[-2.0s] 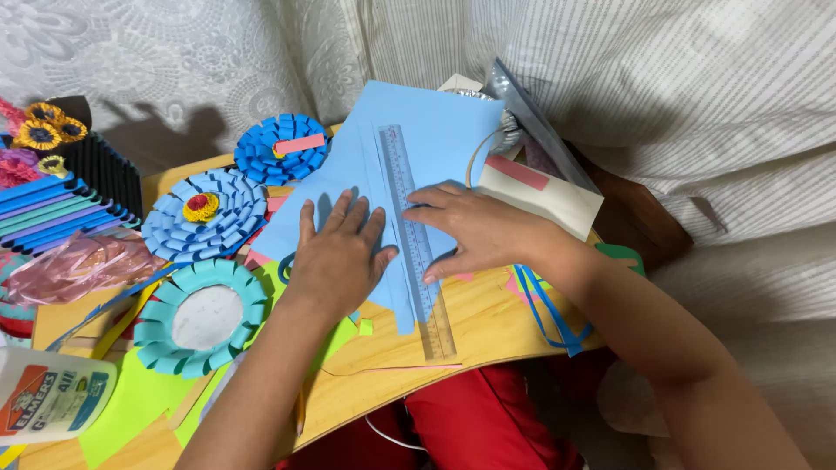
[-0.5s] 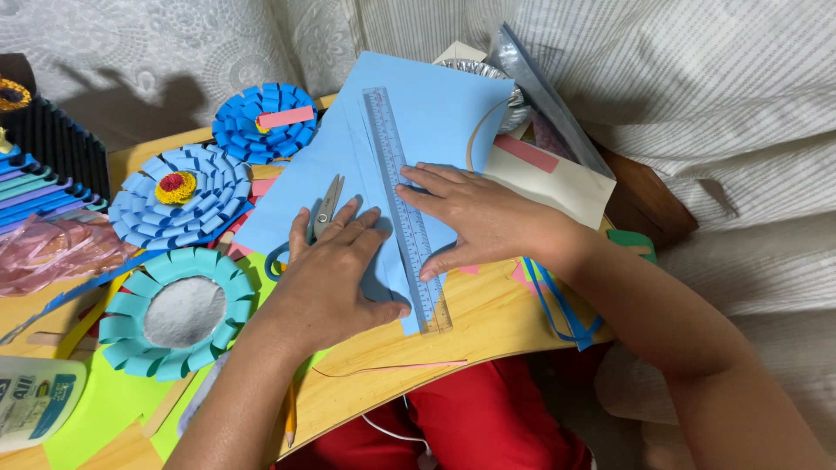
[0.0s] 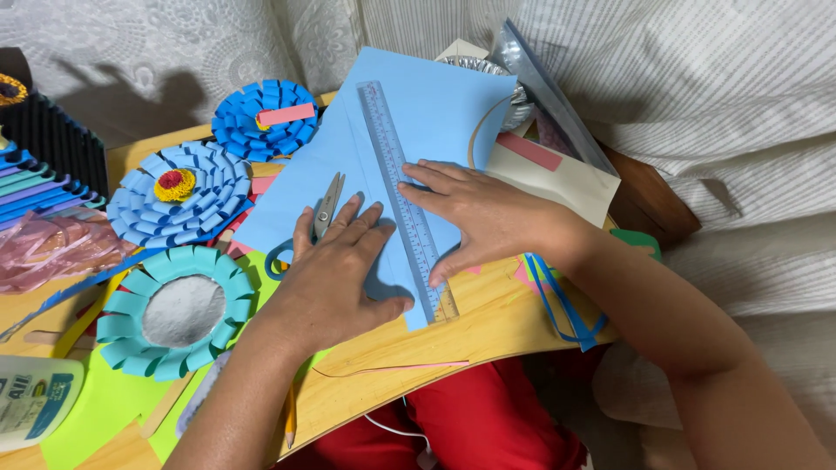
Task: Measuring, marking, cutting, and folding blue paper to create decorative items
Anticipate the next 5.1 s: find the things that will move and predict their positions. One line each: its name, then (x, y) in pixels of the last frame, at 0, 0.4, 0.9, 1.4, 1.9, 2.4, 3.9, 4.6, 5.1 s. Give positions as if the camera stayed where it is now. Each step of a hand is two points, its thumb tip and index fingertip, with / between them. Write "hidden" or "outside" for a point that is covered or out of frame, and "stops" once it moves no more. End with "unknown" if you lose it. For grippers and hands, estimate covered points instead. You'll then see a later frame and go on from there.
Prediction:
clear plastic ruler: (408, 202) (412, 208) (415, 214) (438, 198) (407, 209) (406, 211) (403, 201) stops
left hand: (408, 307)/(393, 235) (401, 288)/(392, 231) (409, 294)/(394, 230) (413, 294)/(395, 231) (411, 297)/(395, 233) (404, 298)/(394, 234) (411, 302)/(392, 231) stops
right hand: (430, 288)/(401, 190) (431, 252)/(397, 209) (456, 231)/(410, 232) (454, 231)/(427, 224) (427, 242)/(408, 232) (417, 270)/(394, 188) (423, 287)/(395, 192) (434, 299)/(392, 198) (435, 297)/(393, 198)

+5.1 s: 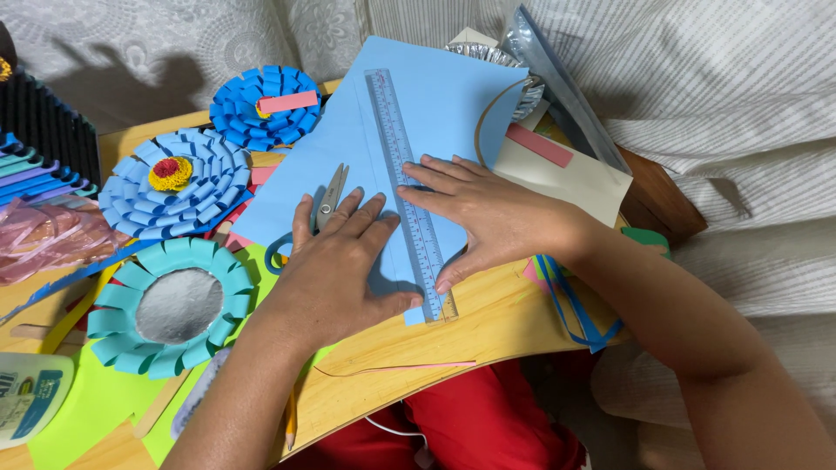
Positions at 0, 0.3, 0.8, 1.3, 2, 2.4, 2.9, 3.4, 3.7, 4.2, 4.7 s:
left hand: (419, 304)/(395, 221) (419, 308)/(395, 221) (421, 311)/(395, 221) (421, 312)/(395, 221) (424, 271)/(395, 202) (345, 223)/(358, 250) (363, 194)/(355, 246) (322, 206)/(371, 136) (367, 196)/(345, 131) (382, 210)/(373, 161) (401, 246)/(389, 203)

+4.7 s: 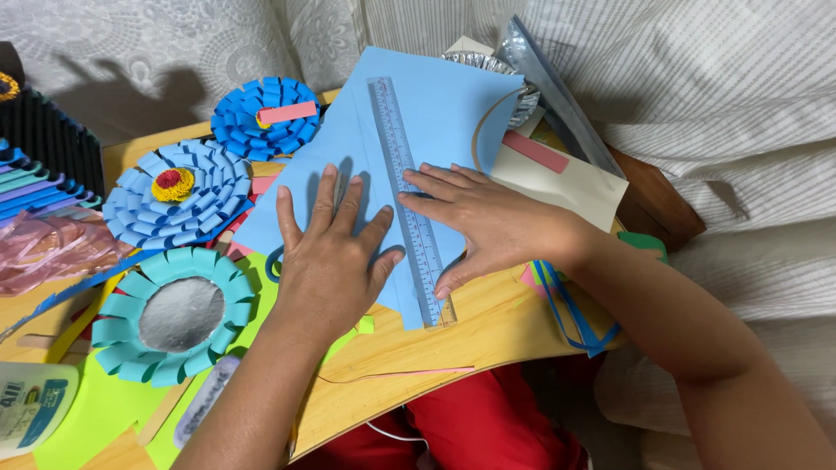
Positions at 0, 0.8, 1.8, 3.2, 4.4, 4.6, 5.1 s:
left hand: (401, 254)/(388, 211) (402, 273)/(391, 209) (406, 316)/(393, 227) (412, 316)/(394, 227) (412, 318)/(402, 208) (414, 316)/(392, 222) (413, 316)/(391, 221)
right hand: (443, 301)/(400, 200) (448, 307)/(399, 197) (446, 311)/(398, 196) (431, 304)/(393, 193) (434, 303)/(385, 182) (430, 304)/(387, 190) (429, 304)/(383, 201)

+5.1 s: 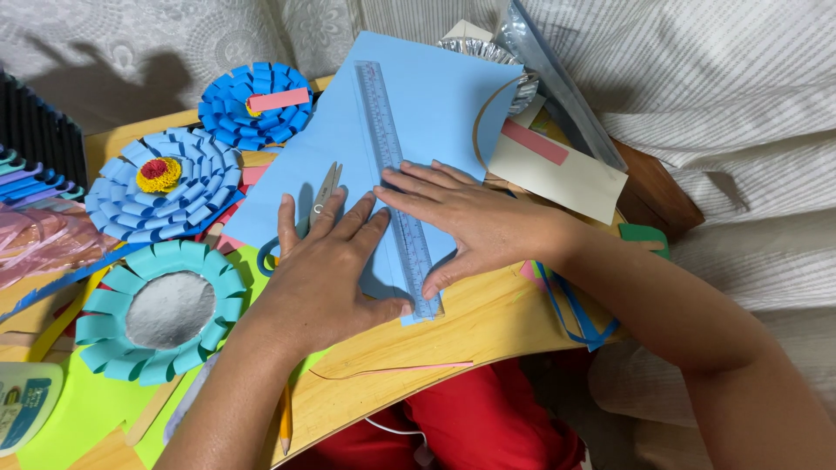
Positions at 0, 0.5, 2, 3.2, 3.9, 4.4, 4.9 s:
right hand: (427, 299)/(379, 193) (428, 303)/(376, 192) (427, 304)/(372, 184) (432, 305)/(391, 185) stops

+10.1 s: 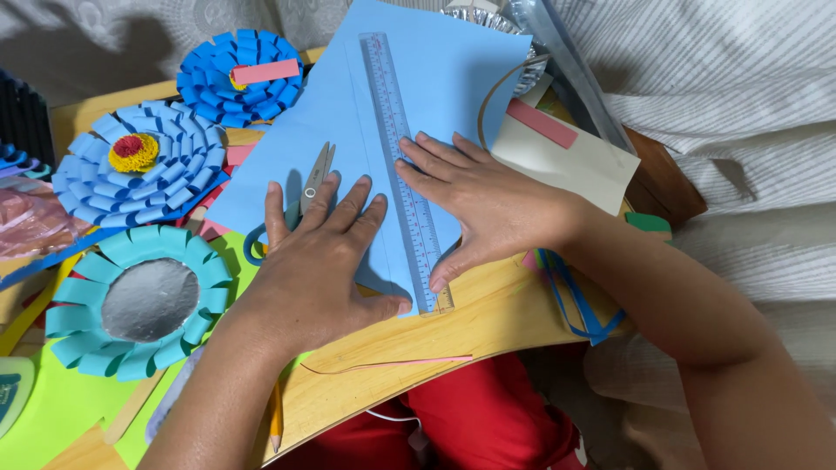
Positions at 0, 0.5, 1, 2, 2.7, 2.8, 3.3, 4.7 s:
yellow pencil: (276, 413) (276, 413) (276, 413) (276, 413) (276, 413) (276, 413) (276, 413) (258, 334)
left hand: (407, 308)/(383, 201) (407, 309)/(382, 203) (406, 310)/(382, 202) (406, 308)/(382, 202) (408, 309)/(383, 204) (405, 310)/(384, 203) (257, 194)/(259, 171) (253, 409)/(227, 414)

